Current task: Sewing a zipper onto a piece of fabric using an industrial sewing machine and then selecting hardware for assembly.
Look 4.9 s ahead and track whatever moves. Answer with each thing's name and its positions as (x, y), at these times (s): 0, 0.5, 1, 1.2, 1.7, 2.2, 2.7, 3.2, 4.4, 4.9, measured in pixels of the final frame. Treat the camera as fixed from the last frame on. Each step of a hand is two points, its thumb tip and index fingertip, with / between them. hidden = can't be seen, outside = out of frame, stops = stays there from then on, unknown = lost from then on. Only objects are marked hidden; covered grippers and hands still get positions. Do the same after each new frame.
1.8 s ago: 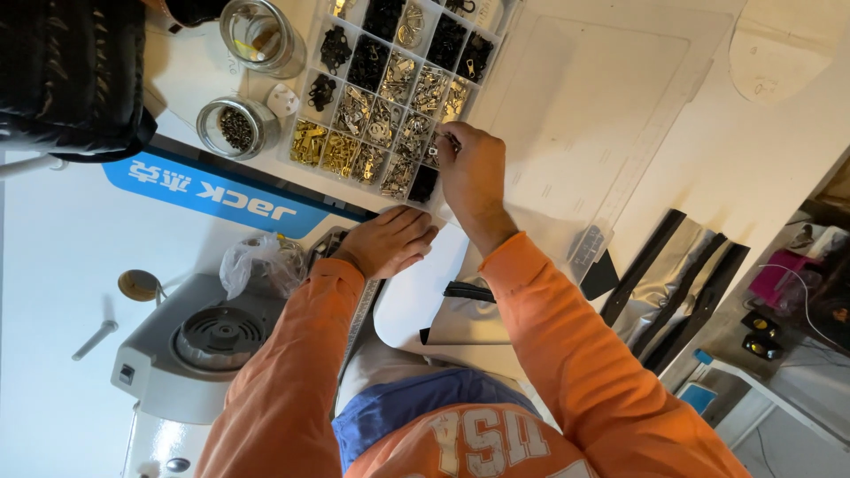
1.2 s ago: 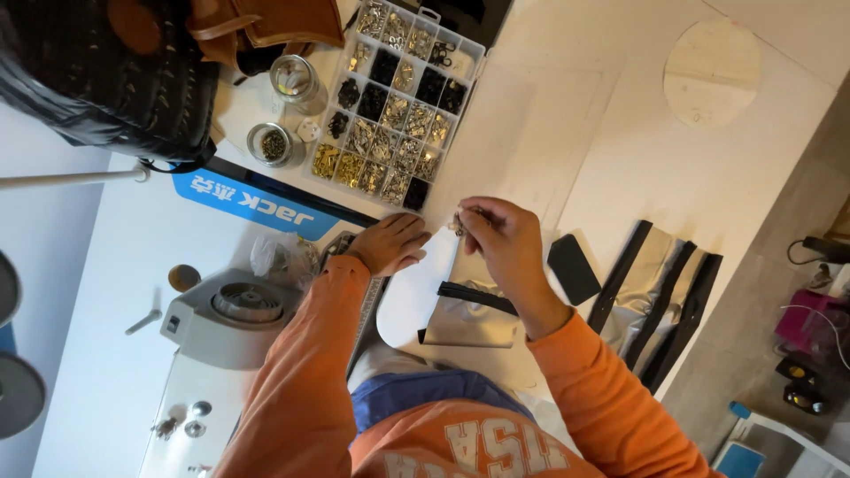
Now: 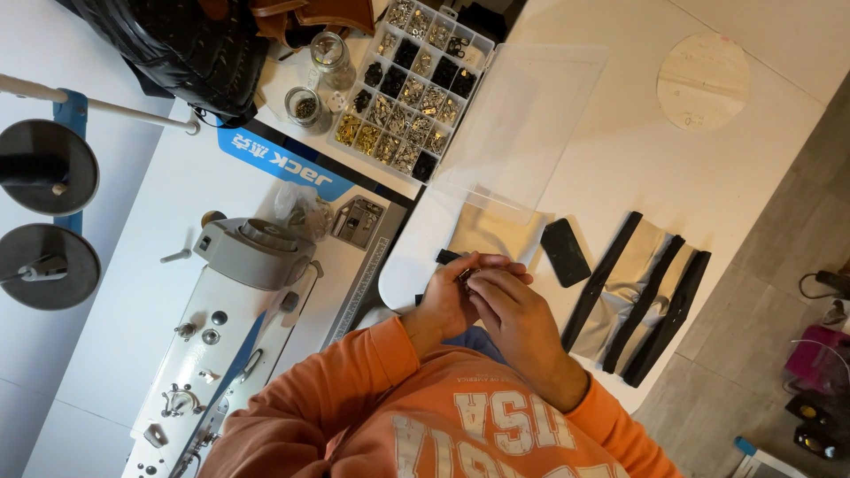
small metal zipper sliders: (466, 278) (447, 277) (429, 272) (439, 264) (481, 290) (485, 303) (488, 314) (490, 324) hidden hidden
clear plastic organizer lid: (523, 133) (520, 128) (434, 91) (416, 98) stops
left hand: (474, 252)/(507, 257) (456, 242)/(472, 257) (430, 242)/(456, 252) (421, 230)/(473, 225) (496, 268)/(515, 279) (546, 369)/(528, 376) (542, 331)/(532, 352) (501, 296)/(506, 318) (504, 331)/(496, 351) (631, 447)/(612, 446)
right hand: (471, 291)/(467, 277) (558, 225)/(558, 222) (529, 191)/(506, 180) (535, 232)/(503, 227) (536, 287)/(511, 286) (517, 334)/(491, 343) (518, 319)/(501, 334) (542, 331)/(533, 316) (616, 344)/(619, 341) (580, 371)/(552, 380)

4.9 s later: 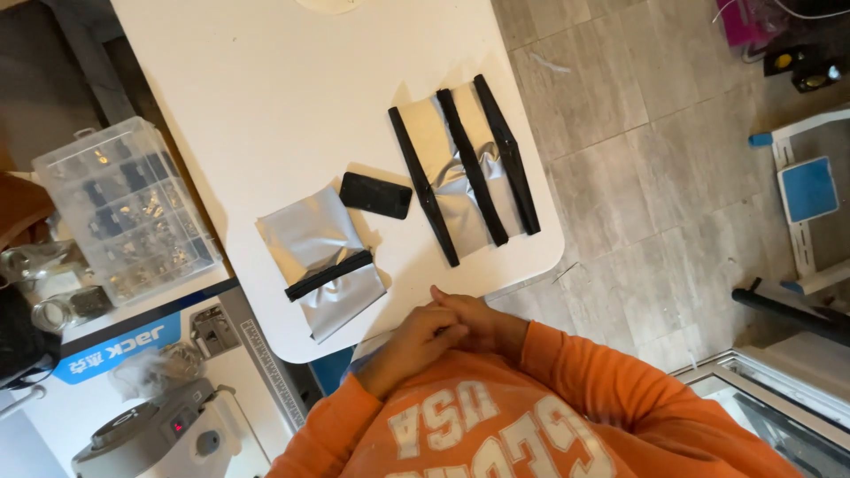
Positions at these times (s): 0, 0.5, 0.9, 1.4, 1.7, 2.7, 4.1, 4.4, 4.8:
small metal zipper sliders: hidden hidden (579, 303) hidden hidden hidden outside outside outside
silver fabric panel with three black zipper strips: (465, 169) (465, 169) (468, 173) (446, 184) (455, 183) outside outside outside outside
left hand: (470, 328)/(458, 340) (495, 386)/(483, 375) (457, 187)/(458, 158) (427, 101)/(424, 102) (432, 110)/(430, 105) outside outside outside outside
right hand: (433, 285)/(422, 312) (459, 321)/(450, 327) (577, 272)/(576, 298) (675, 273)/(691, 294) (669, 285)/(684, 307) (692, 378)/(692, 370) outside outside outside

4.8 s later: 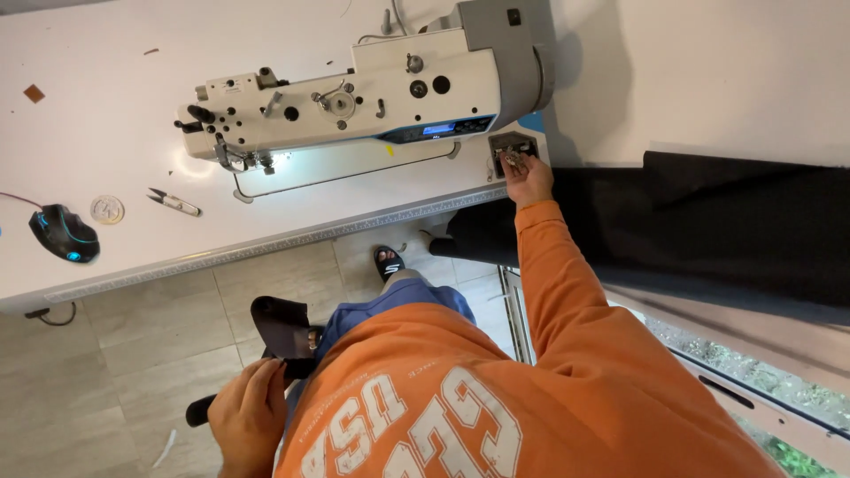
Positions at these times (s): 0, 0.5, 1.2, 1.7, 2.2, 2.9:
small metal zipper sliders: (514, 161) (503, 145) (503, 145) (503, 145) hidden hidden
silver fabric panel with three black zipper strips: (276, 348) (276, 351) (277, 355) (280, 352) (265, 360) (218, 389)
left hand: (277, 363)/(278, 363) (278, 366)/(278, 367) (276, 372)/(278, 370) (280, 369)/(281, 369) (279, 375)/(281, 371) (212, 408)/(214, 398)
right hand: (533, 154)/(522, 150) (514, 167)/(509, 166) (492, 167)/(495, 169) (498, 153)/(498, 142) (497, 144)/(495, 138) (499, 153)/(491, 151)

